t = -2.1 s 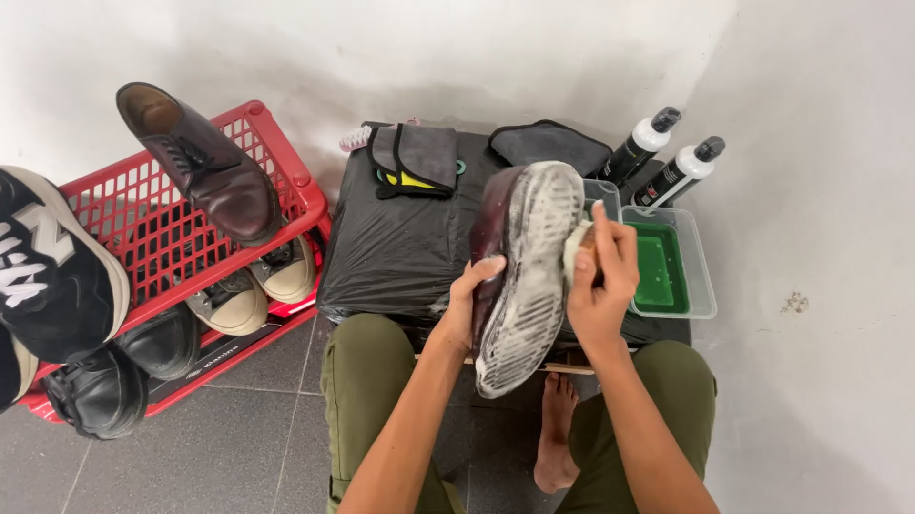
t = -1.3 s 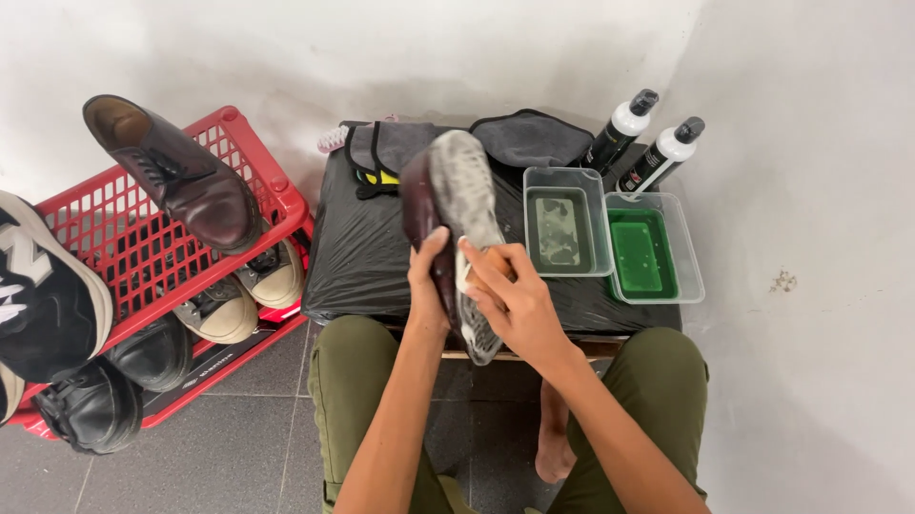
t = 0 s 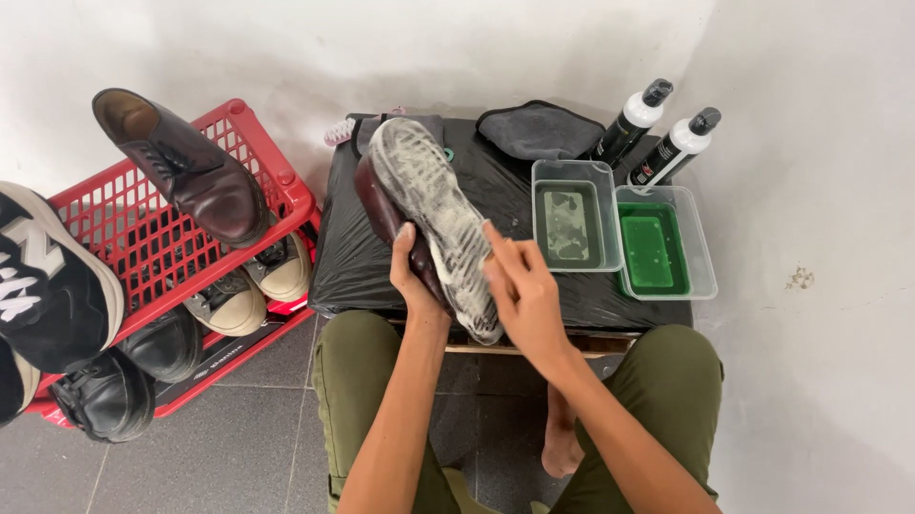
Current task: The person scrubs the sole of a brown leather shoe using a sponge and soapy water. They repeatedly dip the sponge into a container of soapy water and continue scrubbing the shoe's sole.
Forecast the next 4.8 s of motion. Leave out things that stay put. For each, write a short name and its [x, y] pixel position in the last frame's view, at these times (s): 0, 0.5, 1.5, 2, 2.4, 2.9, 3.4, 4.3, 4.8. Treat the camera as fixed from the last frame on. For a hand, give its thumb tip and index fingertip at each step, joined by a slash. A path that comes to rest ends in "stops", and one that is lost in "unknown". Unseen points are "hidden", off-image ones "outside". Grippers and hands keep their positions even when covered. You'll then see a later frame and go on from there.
brown leather shoe with soapy sole: [430, 228] [409, 223] [443, 227] [453, 231] [462, 235] [508, 253] [521, 272] [527, 283] [489, 247]
wooden scrub brush: [502, 276] [490, 283] [491, 298] [498, 289] [508, 272] [564, 242] [597, 227] [576, 229] [512, 275]
left hand: [419, 196]/[423, 196] [389, 206]/[403, 199] [432, 209]/[434, 207] [442, 218]/[441, 218] [464, 214]/[450, 214] [516, 251]/[490, 205] [525, 268]/[494, 211] [531, 268]/[516, 220] [487, 220]/[472, 210]
right hand: [490, 266]/[485, 229] [479, 279]/[472, 241] [472, 297]/[466, 259] [482, 289]/[478, 249] [502, 270]/[496, 232] [565, 226]/[567, 188] [615, 214]/[629, 165] [582, 231]/[592, 179] [503, 270]/[505, 230]

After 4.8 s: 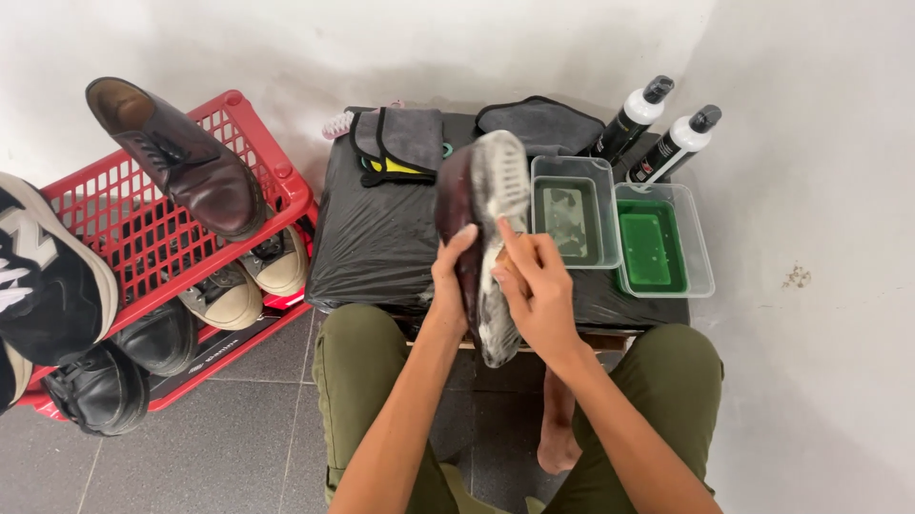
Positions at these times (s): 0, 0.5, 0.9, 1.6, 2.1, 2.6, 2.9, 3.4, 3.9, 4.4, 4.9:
brown leather shoe with soapy sole: [485, 240] [459, 224] [449, 225] [484, 235] [482, 240] [500, 241] [493, 242] [487, 243] [456, 251] [483, 262] [473, 252]
wooden scrub brush: [508, 267] [488, 287] [488, 281] [526, 234] [521, 238] [548, 212] [558, 162] [530, 193] [507, 233] [527, 244] [534, 197]
left hand: [483, 212]/[468, 203] [444, 212]/[435, 216] [440, 211]/[426, 210] [487, 232]/[443, 194] [492, 229]/[451, 200] [509, 241]/[467, 198] [505, 245]/[469, 199] [498, 239]/[463, 197] [414, 217]/[464, 201] [452, 263]/[473, 237] [469, 269]/[460, 200]
right hand: [498, 262]/[500, 223] [464, 309]/[457, 262] [465, 299]/[464, 253] [500, 244]/[506, 203] [495, 246]/[502, 204] [519, 225]/[525, 182] [525, 181]/[522, 142] [497, 215]/[500, 191] [499, 247]/[484, 195] [567, 192]/[543, 133] [507, 226]/[475, 173]

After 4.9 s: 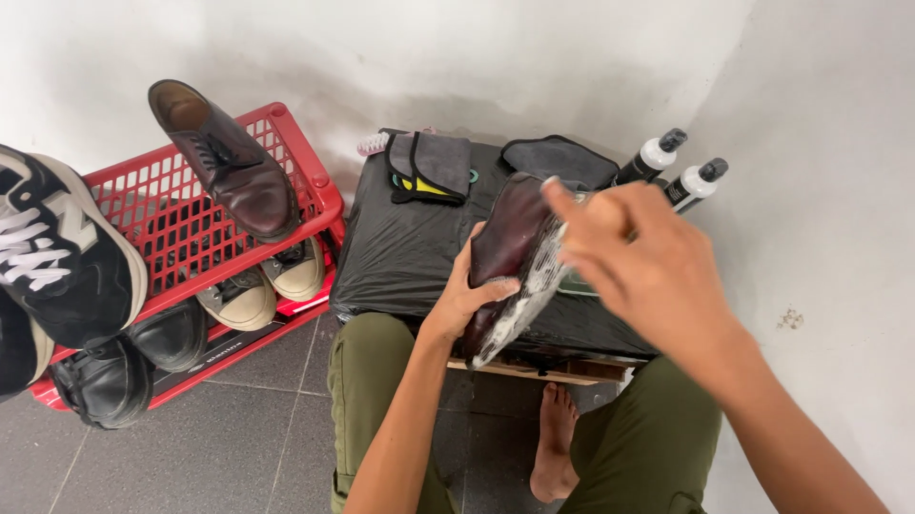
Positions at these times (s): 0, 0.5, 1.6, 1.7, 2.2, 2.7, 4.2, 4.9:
brown leather shoe with soapy sole: [515, 268] [526, 276] [481, 241] [478, 236] [475, 235] [490, 240] [455, 236] [506, 255]
wooden scrub brush: [595, 221] [588, 203] [547, 288] [524, 302] [517, 266] [562, 293] [508, 291] [546, 275]
left hand: [515, 282]/[503, 221] [537, 270]/[536, 222] [477, 213]/[452, 211] [490, 220]/[444, 211] [493, 229]/[436, 210] [492, 211]/[456, 210] [457, 206]/[426, 213] [523, 221]/[484, 220]
right hand: [562, 245]/[551, 196] [587, 189]/[582, 134] [539, 293]/[542, 251] [515, 307]/[513, 270] [512, 270]/[516, 228] [583, 254]/[559, 228] [502, 292]/[501, 256] [551, 274]/[546, 239]

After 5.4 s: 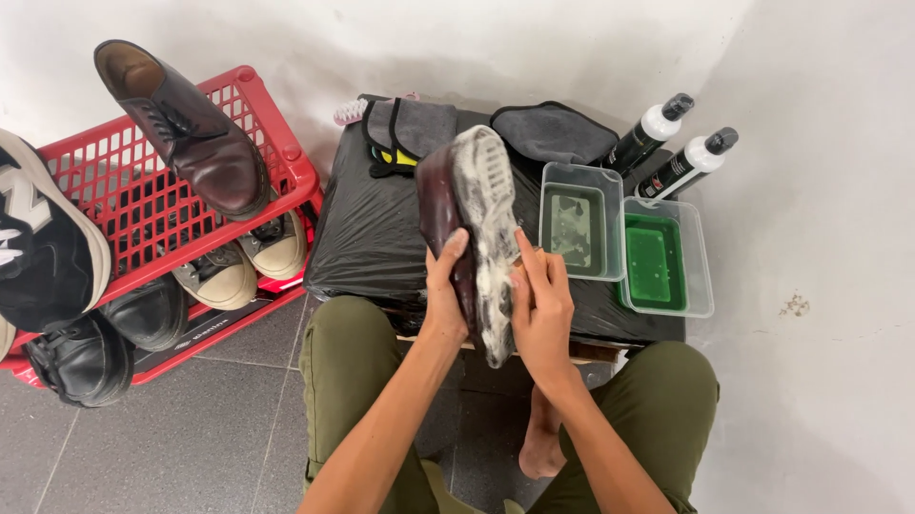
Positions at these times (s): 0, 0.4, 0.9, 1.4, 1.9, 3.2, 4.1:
brown leather shoe with soapy sole: [470, 240] [473, 239] [478, 241] [486, 242] [497, 247] [483, 256] [481, 251]
wooden scrub brush: [520, 274] [550, 277] [520, 286] [522, 286] [536, 258] [541, 169] [514, 236]
left hand: [478, 206]/[442, 204] [474, 201]/[443, 207] [493, 229]/[439, 198] [499, 242]/[443, 199] [510, 249]/[456, 208] [499, 249]/[471, 225] [485, 245]/[465, 226]
right hand: [520, 271]/[518, 233] [566, 261]/[563, 215] [525, 292]/[518, 240] [524, 300]/[525, 245] [519, 263]/[525, 222] [513, 185]/[502, 140] [488, 252]/[466, 215]

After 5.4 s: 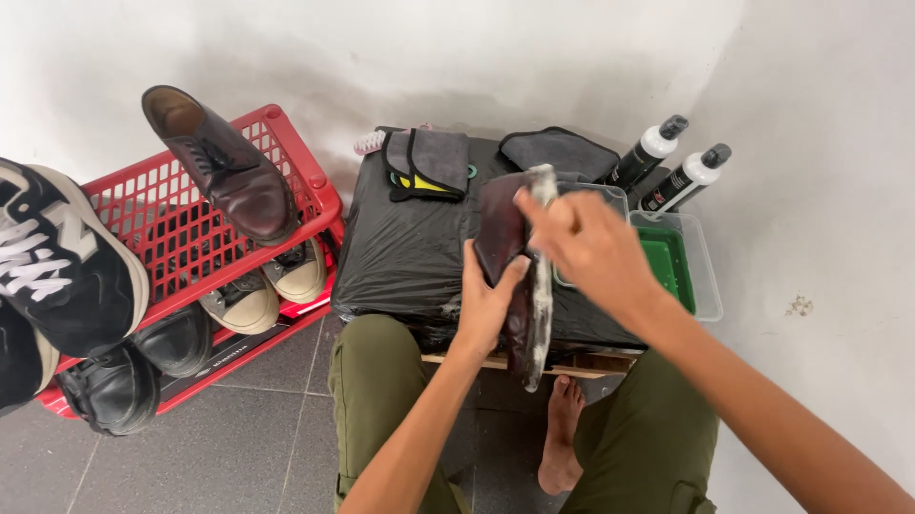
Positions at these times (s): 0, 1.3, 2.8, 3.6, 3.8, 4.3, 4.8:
brown leather shoe with soapy sole: [516, 268] [543, 267] [501, 261] [527, 264] [524, 266] [524, 271] [524, 283]
wooden scrub brush: [553, 221] [621, 184] [563, 265] [573, 272] [565, 279] [577, 268] [568, 278]
left hand: [531, 252]/[495, 227] [542, 285]/[509, 259] [494, 242]/[466, 224] [547, 261]/[483, 227] [548, 254]/[484, 226] [532, 252]/[483, 233] [525, 252]/[528, 268]
right hand: [535, 235]/[522, 200] [610, 185]/[585, 146] [568, 259]/[561, 222] [575, 265]/[577, 228] [562, 273]/[560, 235] [581, 259]/[579, 231] [572, 260]/[570, 256]

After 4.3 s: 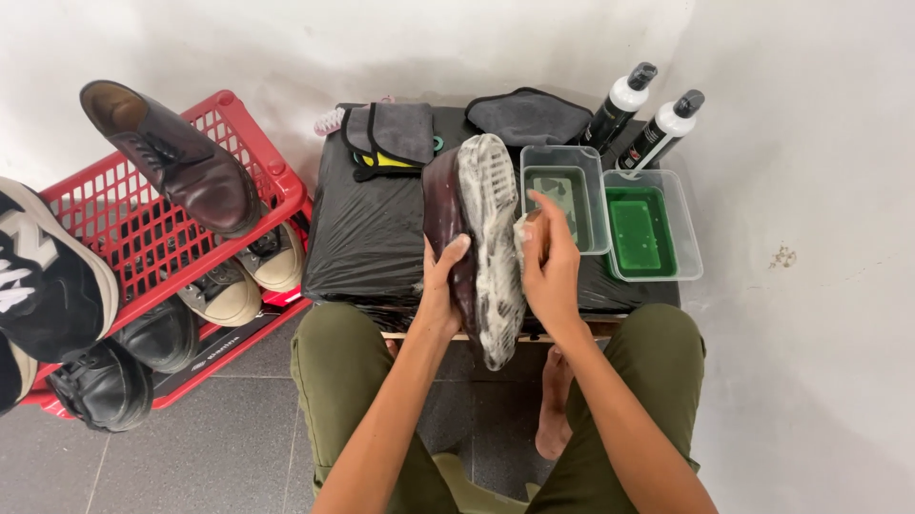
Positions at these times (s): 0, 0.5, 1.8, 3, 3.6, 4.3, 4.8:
brown leather shoe with soapy sole: [476, 246] [482, 258] [405, 224] [406, 217] [409, 223] [416, 225] [464, 234]
wooden scrub brush: [529, 238] [522, 250] [480, 286] [481, 236] [486, 227] [467, 249] [507, 224]
left hand: [475, 226]/[437, 210] [474, 227]/[489, 241] [400, 223]/[383, 209] [428, 211]/[370, 217] [427, 216]/[371, 216] [411, 203]/[407, 191] [466, 222]/[431, 188]
right hand: [532, 228]/[529, 199] [525, 231]/[523, 226] [499, 303]/[489, 254] [473, 254]/[457, 212] [478, 249]/[458, 208] [483, 264]/[469, 213] [504, 264]/[487, 234]

